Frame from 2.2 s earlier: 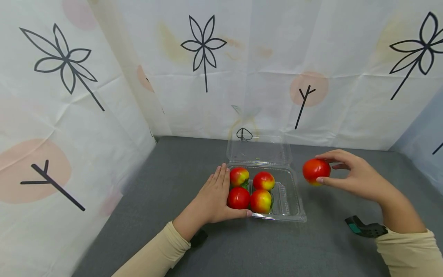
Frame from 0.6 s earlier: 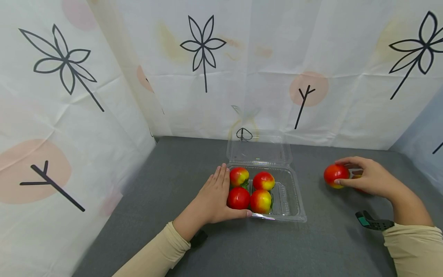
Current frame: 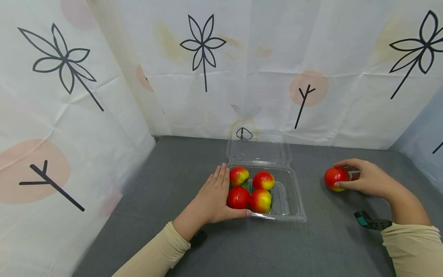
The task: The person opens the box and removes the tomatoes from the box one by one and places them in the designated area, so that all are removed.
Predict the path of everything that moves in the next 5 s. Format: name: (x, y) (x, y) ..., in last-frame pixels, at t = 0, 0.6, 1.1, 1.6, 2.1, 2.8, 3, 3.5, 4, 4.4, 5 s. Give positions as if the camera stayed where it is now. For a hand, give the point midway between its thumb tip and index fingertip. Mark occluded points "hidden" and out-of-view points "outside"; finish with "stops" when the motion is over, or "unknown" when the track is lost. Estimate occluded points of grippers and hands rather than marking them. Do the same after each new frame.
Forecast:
right hand: (336, 176) (334, 177) (334, 176) (335, 176) (335, 173) (326, 169) (320, 170) (306, 175) (295, 180) (286, 184) (273, 191)

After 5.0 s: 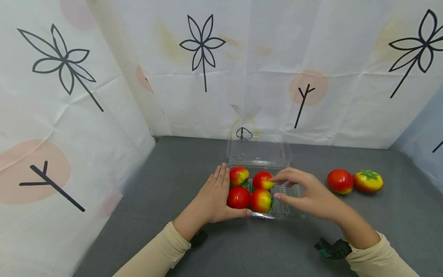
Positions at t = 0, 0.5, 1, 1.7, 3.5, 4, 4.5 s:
right hand: (273, 191) (266, 196) (262, 201) (259, 203) (260, 202) (263, 200) (268, 195)

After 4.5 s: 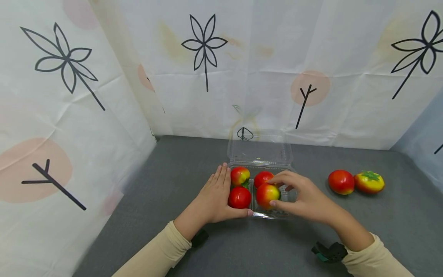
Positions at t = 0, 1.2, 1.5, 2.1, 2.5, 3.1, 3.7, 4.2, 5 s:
yellow and red tomato with green stem: (268, 196) (285, 181) (292, 175) (307, 166) (314, 165) (318, 165) (320, 169) (320, 171) (321, 172)
right hand: (269, 195) (287, 180) (295, 174) (310, 165) (318, 162) (322, 162) (323, 165) (324, 167) (324, 169)

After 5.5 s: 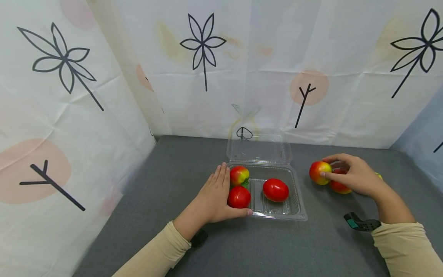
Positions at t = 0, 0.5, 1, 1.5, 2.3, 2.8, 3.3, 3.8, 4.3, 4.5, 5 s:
yellow and red tomato with green stem: (320, 172) (320, 174) (319, 175) (319, 177) (318, 176) (314, 176) (301, 174) stops
right hand: (323, 169) (323, 170) (323, 172) (322, 173) (320, 173) (315, 174) (311, 176) (310, 176) (306, 174) (302, 175) (291, 180)

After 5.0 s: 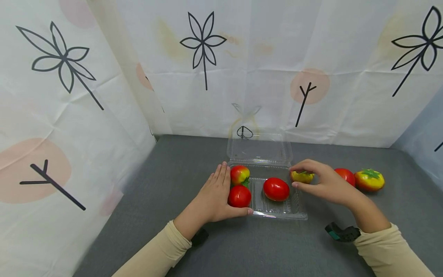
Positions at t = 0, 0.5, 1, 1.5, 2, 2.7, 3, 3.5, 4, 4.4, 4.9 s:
right hand: (291, 180) (285, 184) (281, 188) (280, 190) stops

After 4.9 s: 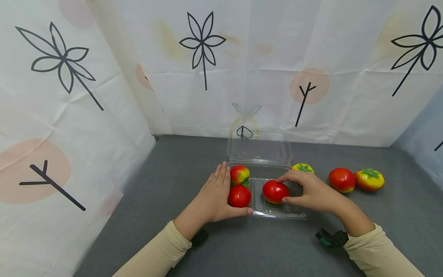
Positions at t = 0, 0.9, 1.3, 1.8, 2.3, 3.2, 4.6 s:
oval red tomato: (276, 192) (277, 191) (277, 190) (280, 187) (283, 183) (290, 177) (378, 188)
right hand: (279, 193) (281, 193) (281, 192) (283, 189) (288, 186) (296, 181) (387, 186)

